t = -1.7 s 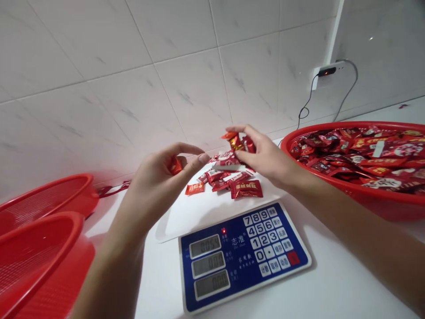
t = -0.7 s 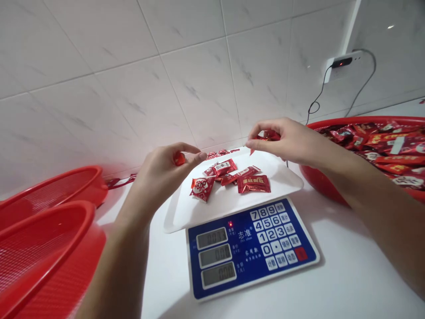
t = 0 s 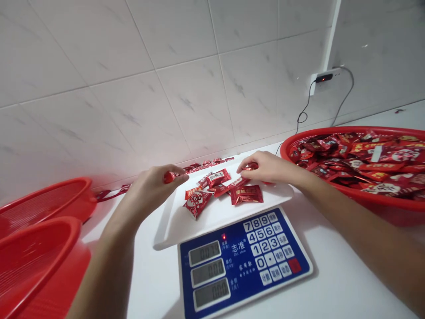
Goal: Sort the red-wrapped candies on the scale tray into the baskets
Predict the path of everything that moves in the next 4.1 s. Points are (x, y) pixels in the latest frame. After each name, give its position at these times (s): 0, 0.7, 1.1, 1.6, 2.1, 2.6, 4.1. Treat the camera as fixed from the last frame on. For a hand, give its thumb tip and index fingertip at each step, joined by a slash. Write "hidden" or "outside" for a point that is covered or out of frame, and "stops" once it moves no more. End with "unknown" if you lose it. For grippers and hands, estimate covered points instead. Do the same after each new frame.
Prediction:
dark red candy with gold lettering: (246, 194) (246, 194) (246, 194) (246, 194) (246, 194) (246, 194) (263, 193)
small orange candy: (169, 176) (215, 164) (125, 153) hidden (205, 165) (235, 205) (238, 210)
red candy with round white logo: (197, 201) (197, 201) (197, 201) (197, 201) (197, 201) (197, 201) (227, 192)
red candy with white label: (216, 178) (216, 178) (216, 178) (216, 178) (216, 178) (216, 178) (230, 177)
long dark red candy: (234, 185) (232, 163) (168, 133) (222, 145) (239, 147) (269, 112) (253, 175)
handful of red candies: (251, 167) (259, 167) (264, 148) (257, 159) (255, 157) (278, 135) (261, 175)
left hand: (191, 173)/(185, 177) (239, 180)/(235, 181) (177, 131)/(176, 132) (229, 149)/(226, 144) (229, 158)/(225, 152) (215, 157)/(211, 145) (249, 202)/(236, 169)
right hand: (243, 172)/(239, 173) (261, 180)/(255, 174) (248, 155)/(239, 142) (223, 157)/(214, 161) (226, 162)/(230, 164) (247, 119)/(251, 129) (259, 192)/(268, 186)

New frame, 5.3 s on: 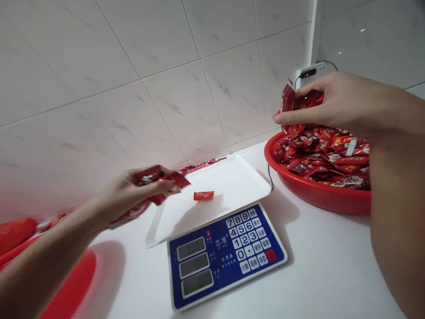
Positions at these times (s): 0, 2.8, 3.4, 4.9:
long dark red candy: (288, 102) (201, 176) (201, 179) (198, 199)
handful of red candies: (305, 108) (224, 175) (233, 165) (230, 160)
small orange candy: hidden (222, 188) (231, 181) (197, 188)
left hand: (176, 181)/(179, 180) (173, 185)/(173, 173) (189, 183)/(192, 193) (189, 180)/(194, 176)
right hand: (276, 121)/(283, 121) (197, 178)/(199, 176) (210, 173)/(212, 170) (204, 151)/(213, 156)

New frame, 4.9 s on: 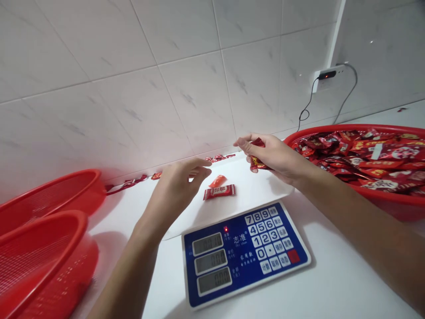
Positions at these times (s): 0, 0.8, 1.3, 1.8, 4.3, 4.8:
handful of red candies: (258, 152) (248, 169) hidden hidden hidden hidden
small red and gold candy: (254, 166) (222, 165) (213, 173) (207, 171) hidden (204, 187)
red candy with white label: hidden (249, 174) (262, 165) (262, 152) (243, 187) (243, 187)
left hand: (210, 171)/(213, 168) (228, 167)/(228, 177) (214, 166)/(211, 185) (207, 165)/(207, 181) (224, 189)/(227, 183) (210, 177)/(210, 169)
right hand: (232, 141)/(237, 148) (216, 167)/(228, 168) (228, 141)/(228, 155) (243, 131)/(235, 138) (258, 150)/(244, 143) (321, 176)/(303, 158)

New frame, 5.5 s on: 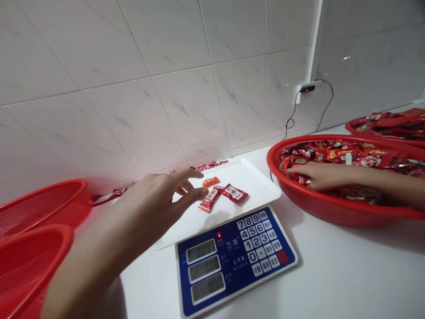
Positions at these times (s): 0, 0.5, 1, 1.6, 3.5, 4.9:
handful of red candies: (299, 175) (295, 128) (274, 137) (231, 165) (239, 166) (244, 170)
dark red candy with white emblem: hidden (281, 133) (260, 145) (221, 173) (219, 194) (219, 194)
red and black candy: hidden hidden hidden hidden (236, 177) (219, 180)
left hand: (205, 189)/(203, 180) (199, 177)/(197, 176) (195, 170)/(194, 171) (210, 173)/(209, 179) (324, 242)/(305, 239) (211, 176)/(217, 179)
right hand: (305, 183)/(282, 175) (279, 146)/(277, 137) (260, 141)/(261, 130) (215, 165)/(222, 161) (226, 174)/(227, 169) (222, 180)/(233, 171)

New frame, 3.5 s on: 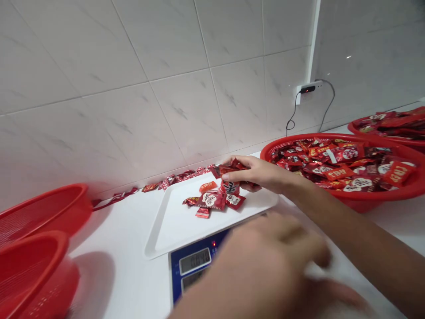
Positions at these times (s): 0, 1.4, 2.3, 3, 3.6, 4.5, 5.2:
handful of red candies: (234, 173) (238, 177) (246, 158) (240, 162) (241, 186) (236, 187) (236, 182)
red and black candy: (230, 185) (213, 188) (212, 188) (212, 188) (214, 184) stops
left hand: (323, 261)/(302, 256) (205, 184)/(212, 187) (207, 183)/(201, 175) (209, 181)/(206, 177) (215, 191)/(211, 201) (217, 188)/(216, 178) (213, 181)/(211, 193)
right hand: (219, 182)/(222, 176) (215, 188)/(228, 178) (222, 166)/(236, 161) (219, 171)/(231, 165) (213, 173)/(223, 183) (208, 181)/(220, 183) (211, 182)/(219, 180)

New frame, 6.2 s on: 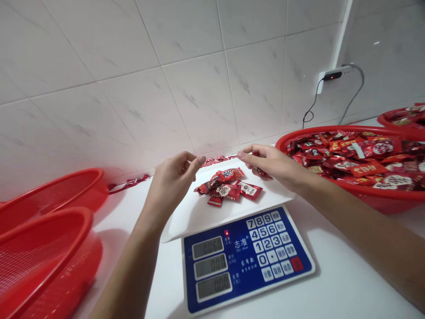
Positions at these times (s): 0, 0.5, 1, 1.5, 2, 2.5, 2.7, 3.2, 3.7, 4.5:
handful of red candies: (259, 168) (254, 157) hidden hidden hidden hidden hidden hidden hidden hidden
left hand: (206, 158)/(199, 172) (209, 157)/(203, 168) (223, 161)/(218, 164) (231, 162)/(226, 170) (224, 167)/(221, 172) (194, 164)/(193, 167) (190, 158)/(189, 162) (201, 158)/(200, 168) (212, 163)/(209, 168) (233, 183)/(223, 159)
right hand: (232, 155)/(238, 159) (248, 151)/(245, 149) (318, 123)/(307, 125) (310, 167)/(290, 159) (294, 163)/(296, 166) (242, 153)/(246, 162) (305, 61)/(288, 69) (301, 92)/(293, 89) (260, 133)/(253, 131) (259, 177)/(249, 180)

